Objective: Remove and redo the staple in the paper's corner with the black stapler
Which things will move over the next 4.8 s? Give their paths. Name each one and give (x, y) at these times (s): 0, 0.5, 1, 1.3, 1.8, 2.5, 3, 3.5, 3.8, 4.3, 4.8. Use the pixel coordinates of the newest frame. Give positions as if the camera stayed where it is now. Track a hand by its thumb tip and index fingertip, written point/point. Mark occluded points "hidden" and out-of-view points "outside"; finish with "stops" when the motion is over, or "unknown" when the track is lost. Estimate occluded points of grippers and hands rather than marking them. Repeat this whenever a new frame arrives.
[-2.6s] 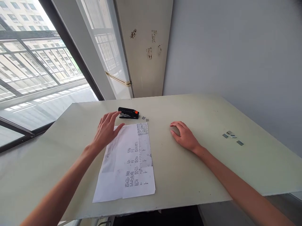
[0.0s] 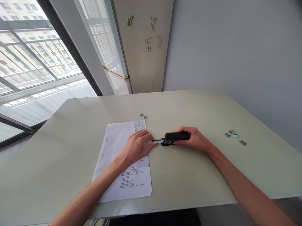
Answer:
black stapler with orange button: (176, 137) (176, 135) (177, 135) (177, 135) (176, 135) (176, 135) (177, 136) (173, 146) (172, 149) (173, 143) (173, 142)
printed white paper sheets: (124, 159) (124, 159) (124, 159) (124, 159) (124, 159) (124, 159) (124, 159) (124, 159) (124, 159) (124, 159) (131, 174)
small silver staple strip: (142, 115) (144, 118) (146, 122) (147, 126) (156, 136) (156, 137) hidden hidden hidden hidden hidden
left hand: (158, 144)/(154, 143) (143, 113)/(141, 110) (146, 115)/(145, 117) (147, 122)/(152, 123) (158, 137)/(160, 134) (158, 139)/(160, 138) (154, 142)/(154, 140) (166, 154)/(165, 143) (167, 157)/(162, 150) (135, 123)/(131, 122) (141, 128)/(136, 133)
right hand: (174, 144)/(175, 138) (175, 141)/(176, 136) (174, 141)/(175, 135) (174, 141)/(175, 135) (173, 141)/(174, 135) (174, 140)/(174, 135) (174, 141)/(174, 136) (171, 152)/(170, 145) (169, 154)/(168, 148) (171, 148)/(170, 143) (170, 148)/(170, 142)

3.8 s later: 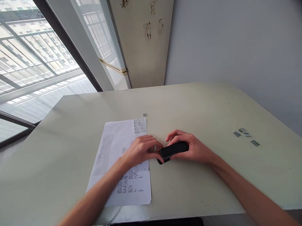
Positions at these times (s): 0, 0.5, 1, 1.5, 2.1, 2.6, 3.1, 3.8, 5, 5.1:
black stapler with orange button: (174, 151) (175, 144) (175, 144) (176, 142) (175, 145) (170, 145) stops
printed white paper sheets: (123, 160) (121, 160) (129, 178) (145, 187) (151, 185) stops
left hand: (168, 161)/(163, 152) (132, 121)/(128, 120) (139, 128)/(134, 132) (144, 130)/(144, 129) (144, 161)/(148, 144) (145, 163)/(150, 145) stops
right hand: (170, 158)/(169, 150) (172, 151)/(172, 144) (171, 150)/(172, 143) (171, 150)/(171, 140) (176, 129)/(170, 134) (160, 131)/(156, 134) (160, 132)/(156, 134) (159, 133)/(156, 135) (163, 131)/(156, 131) (163, 130)/(156, 131)

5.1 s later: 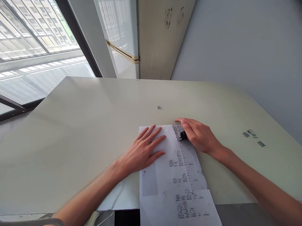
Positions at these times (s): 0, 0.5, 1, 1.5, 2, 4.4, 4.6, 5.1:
black stapler with orange button: (189, 136) (188, 136) (187, 136) (186, 136) (194, 135) (227, 116) (224, 116) (187, 123)
printed white paper sheets: (173, 173) (173, 173) (173, 173) (173, 173) (173, 173) hidden (224, 132) (224, 132)
right hand: (184, 122)/(174, 123) (183, 123)/(173, 124) (182, 123)/(174, 125) (181, 124)/(173, 125) (177, 126)/(171, 122) (234, 115)/(222, 115) (231, 115)/(222, 114) (188, 125)/(186, 120)

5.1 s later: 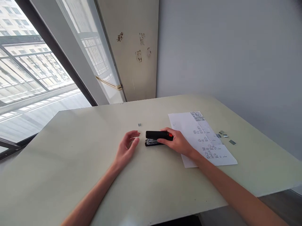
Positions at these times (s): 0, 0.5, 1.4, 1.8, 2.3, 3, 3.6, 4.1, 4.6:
black stapler with orange button: (159, 138) (152, 141) (153, 142) (155, 144) (154, 151) (158, 142) (156, 142) (159, 138) (160, 129)
left hand: (139, 138)/(139, 133) (122, 131)/(131, 132) (113, 127)/(123, 131) (117, 127)/(127, 132) (125, 132)/(131, 134) (121, 133)/(129, 133) (138, 145)/(142, 138) (128, 136)/(128, 143) (121, 135)/(126, 133)
right hand: (158, 140)/(159, 136) (159, 131)/(155, 133) (155, 137)/(154, 136) (151, 143)/(152, 142) (151, 143)/(148, 150) (154, 137)/(154, 137) (152, 137)/(153, 136) (155, 138)/(157, 133) (156, 133)/(160, 127)

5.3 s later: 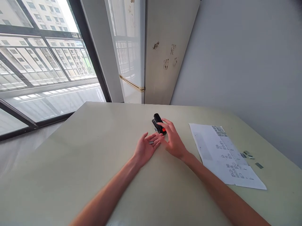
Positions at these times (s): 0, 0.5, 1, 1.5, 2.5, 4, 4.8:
printed white paper sheets: (223, 154) (223, 154) (223, 154) (223, 154) (203, 162) (154, 183) (152, 171)
small silver staple strip: (151, 143) (168, 149) (253, 153) hidden hidden hidden hidden
left hand: (150, 132)/(157, 133) (160, 136)/(170, 141) (163, 135)/(172, 140) (162, 133)/(172, 138) (172, 145)/(176, 151) (136, 179)/(142, 164) (135, 160)/(137, 147)
right hand: (158, 134)/(157, 124) (173, 151)/(168, 149) (257, 151)/(256, 152) (267, 155)/(262, 154) (223, 183)/(213, 176) (164, 135)/(167, 127) (165, 124)/(162, 118)

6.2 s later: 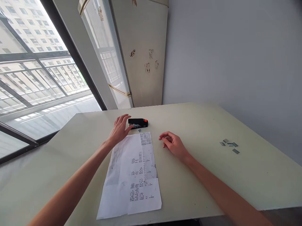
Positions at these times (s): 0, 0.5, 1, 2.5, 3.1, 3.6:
black stapler with orange button: (138, 123) (138, 123) (142, 121) (175, 146) (177, 146) (178, 147)
left hand: (133, 125)/(132, 118) (137, 123)/(134, 122) (140, 122)/(137, 121) (162, 156)/(167, 150) (161, 155)/(167, 151) (158, 154)/(163, 148)
right hand: (162, 138)/(161, 139) (163, 137)/(161, 138) (169, 131)/(168, 131) (172, 148)/(172, 144) (180, 140)/(177, 140) (187, 138)/(183, 141)

